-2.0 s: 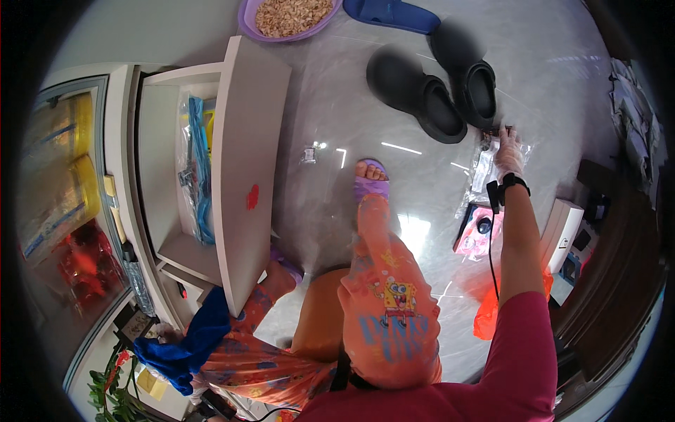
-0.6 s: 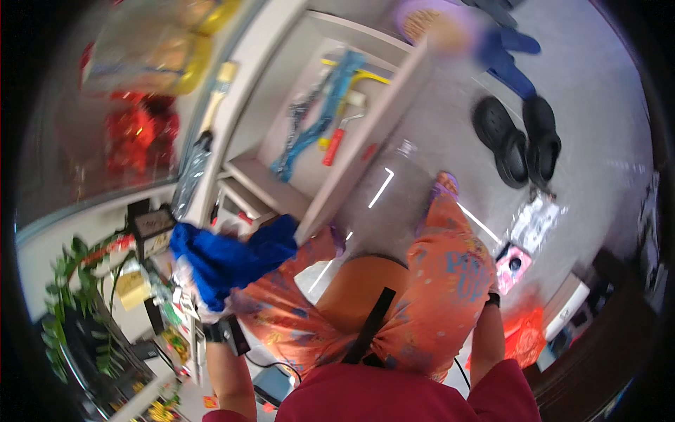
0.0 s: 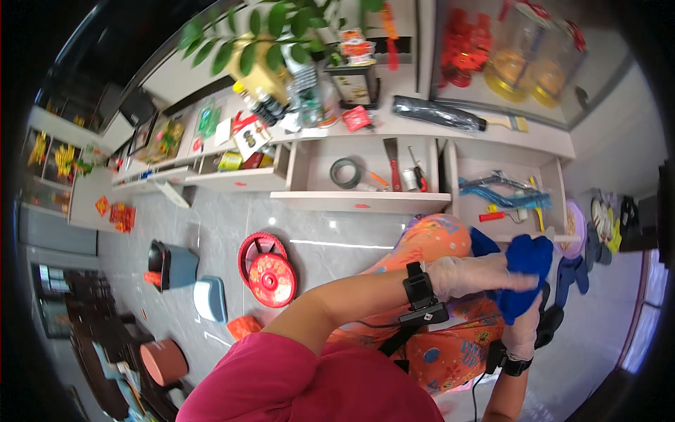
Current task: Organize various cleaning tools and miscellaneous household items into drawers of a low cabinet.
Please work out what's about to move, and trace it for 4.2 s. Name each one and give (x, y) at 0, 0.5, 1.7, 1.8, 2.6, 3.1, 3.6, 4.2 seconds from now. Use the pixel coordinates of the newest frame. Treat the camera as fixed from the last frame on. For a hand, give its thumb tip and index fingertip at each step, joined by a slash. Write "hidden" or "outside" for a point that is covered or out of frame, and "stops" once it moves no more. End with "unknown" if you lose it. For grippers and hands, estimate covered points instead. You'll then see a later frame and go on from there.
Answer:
blue cloth: (524, 272) (532, 271) (536, 287) (537, 288) (544, 295) (538, 276) (546, 292) (552, 295)
black roll in clear wrap: (438, 114) (438, 114) (442, 117) (443, 117) (458, 131) (541, 291) (532, 316) (533, 321)
wooden paintbrush: (508, 122) (508, 122) (508, 122) (508, 122) (508, 122) (508, 122) (508, 122) (507, 136)
left hand: (532, 274)/(521, 286) (342, 194)/(355, 197) (429, 135)/(423, 107) (428, 135)/(422, 107) (441, 151)/(436, 137) (521, 309)/(521, 279) (492, 147)/(494, 127) (494, 149)/(481, 147)
right hand: (506, 288)/(526, 263) (562, 269)/(552, 254) (567, 295)/(563, 278) (569, 297)/(565, 280) (575, 303)/(570, 285) (558, 303)/(547, 286) (568, 321)/(558, 309) (568, 324)/(559, 309)

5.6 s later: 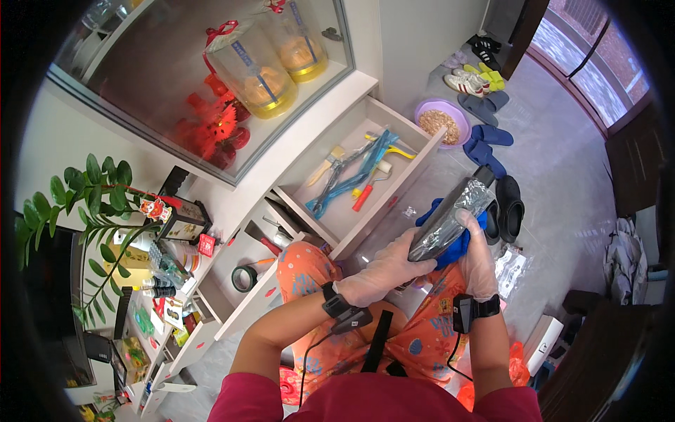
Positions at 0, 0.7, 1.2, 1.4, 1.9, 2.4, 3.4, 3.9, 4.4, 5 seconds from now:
blue cloth: (448, 237) (458, 227) (453, 226) (448, 229) (435, 234) (434, 234) (328, 291) (280, 336) (284, 351) (318, 295)
black roll in clear wrap: (451, 215) (375, 195) (381, 188) (369, 199) stops
long black plastic-wrapped package: hidden hidden hidden hidden hidden (316, 398) (316, 398) (316, 398) (316, 398) (343, 382)
left hand: (442, 270)/(424, 235) (366, 211)/(359, 203) (366, 191)/(368, 187) (297, 219)/(304, 204) (223, 296)/(230, 286) (234, 338)/(223, 324) (316, 354)/(265, 323) (286, 361)/(269, 342) (287, 382)/(279, 357) (345, 376)/(340, 367)
right hand: (462, 213)/(448, 207) (493, 204)/(474, 198) (487, 197)/(470, 192) (480, 196)/(456, 192) (465, 200)/(445, 203) (463, 200)/(447, 202) (373, 310)/(344, 258) (282, 337)/(279, 308) (288, 343)/(284, 324) (292, 305)/(311, 255)

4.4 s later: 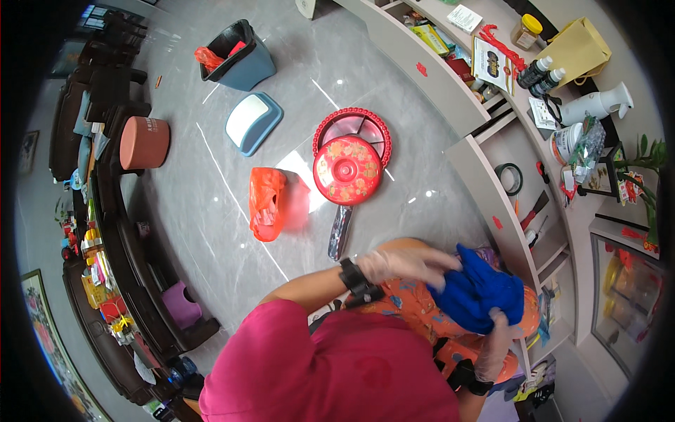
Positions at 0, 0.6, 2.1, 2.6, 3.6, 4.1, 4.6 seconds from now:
blue cloth: (480, 292) (522, 355) (495, 401) (489, 382) (475, 379) (477, 372) (471, 375)
long black plastic-wrapped package: (340, 232) (341, 230) (364, 244) (420, 198) (482, 154) (487, 160) (495, 158)
left hand: (442, 285)/(460, 260) (350, 233)/(356, 222) (368, 250)/(366, 239) (431, 182)/(428, 193) (504, 146)/(502, 138) (492, 172)/(491, 125) (505, 156)/(498, 154)
right hand: (494, 311)/(503, 294) (545, 395)/(551, 380) outside (496, 421)/(501, 408) (483, 409)/(483, 398) (489, 403)/(487, 390) (482, 405)/(482, 392)

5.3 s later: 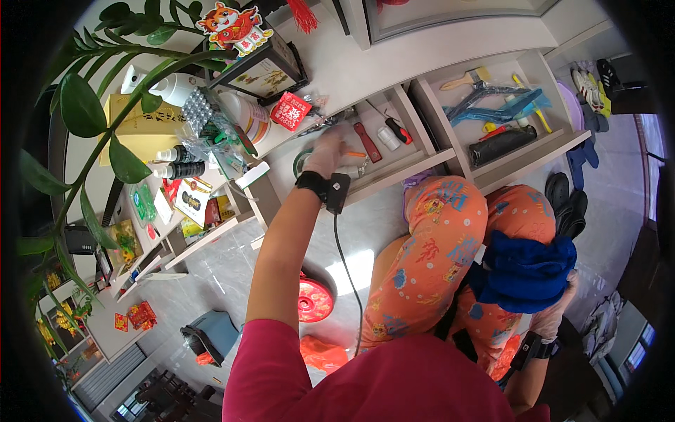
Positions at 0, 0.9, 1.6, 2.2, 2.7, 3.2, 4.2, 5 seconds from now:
blue cloth: (524, 272) (508, 261) (460, 292) (288, 239) (245, 237) (242, 246) (230, 242) (215, 260)
left hand: (346, 138)/(341, 131) (379, 159)/(381, 149) (470, 310)/(441, 228) (271, 238)/(254, 221) (216, 239)/(212, 230) (216, 239)/(211, 231) (206, 245)/(203, 237) (195, 259)/(190, 251)
right hand: (573, 269)/(558, 252) (552, 253)/(539, 230) (510, 308)/(484, 252) (502, 208)/(498, 194) (491, 195)/(503, 168) (490, 192)/(494, 150) (511, 300)/(507, 288) (525, 272)/(518, 275)

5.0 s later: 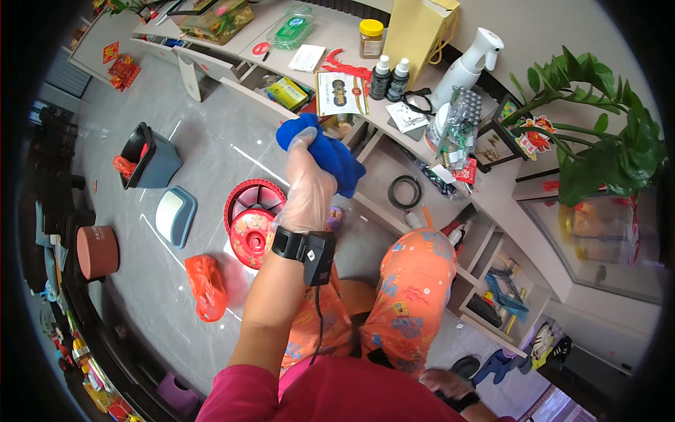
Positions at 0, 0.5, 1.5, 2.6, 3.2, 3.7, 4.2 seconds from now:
blue cloth: (324, 153) (314, 139) (309, 135) (312, 132) (317, 132) (309, 135) (326, 136)
small red packet: (464, 170) (464, 170) (464, 170) (482, 182) (465, 212) (469, 243) (449, 251)
small clear plastic bag: (464, 190) (464, 190) (464, 190) (464, 190) (461, 190) (461, 202) (450, 227)
left hand: (317, 129)/(316, 118) (298, 119)/(299, 110) (288, 115)/(289, 107) (300, 112)/(302, 105) (307, 113)/(305, 105) (299, 114)/(300, 107) (311, 114)/(310, 106)
right hand: (429, 383)/(420, 381) (465, 216)/(467, 210) (441, 259)/(445, 257) (491, 188)/(489, 190) (472, 189)/(460, 197) (475, 217)/(468, 217) (451, 233)/(445, 238)

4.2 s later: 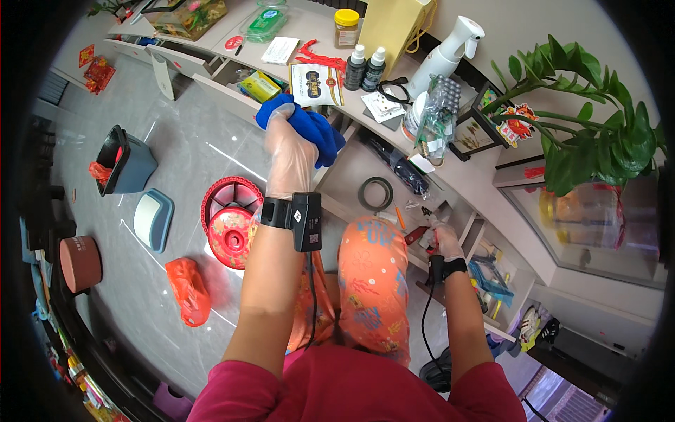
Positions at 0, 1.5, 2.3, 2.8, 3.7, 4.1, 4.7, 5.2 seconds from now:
blue cloth: (305, 128) (300, 122) (299, 121) (292, 120) (299, 118) (307, 117) (303, 118) (303, 122)
small red packet: (433, 241) hidden (449, 178) hidden hidden hidden hidden hidden
small clear plastic bag: (433, 216) (428, 196) hidden hidden hidden hidden hidden hidden
clear pack of green batteries: (438, 118) (438, 118) (441, 116) (444, 159) (350, 168) stops
white plastic tub: (418, 116) (418, 116) (418, 116) (418, 116) (418, 116) (418, 116) (425, 128) (497, 265)
right hand: (434, 222)/(428, 227) (434, 202)/(438, 194) (455, 128)/(445, 141) (470, 171)/(459, 174) (353, 173)/(353, 184) (401, 163)/(416, 143) (433, 146)/(451, 101) (495, 279)/(517, 255)

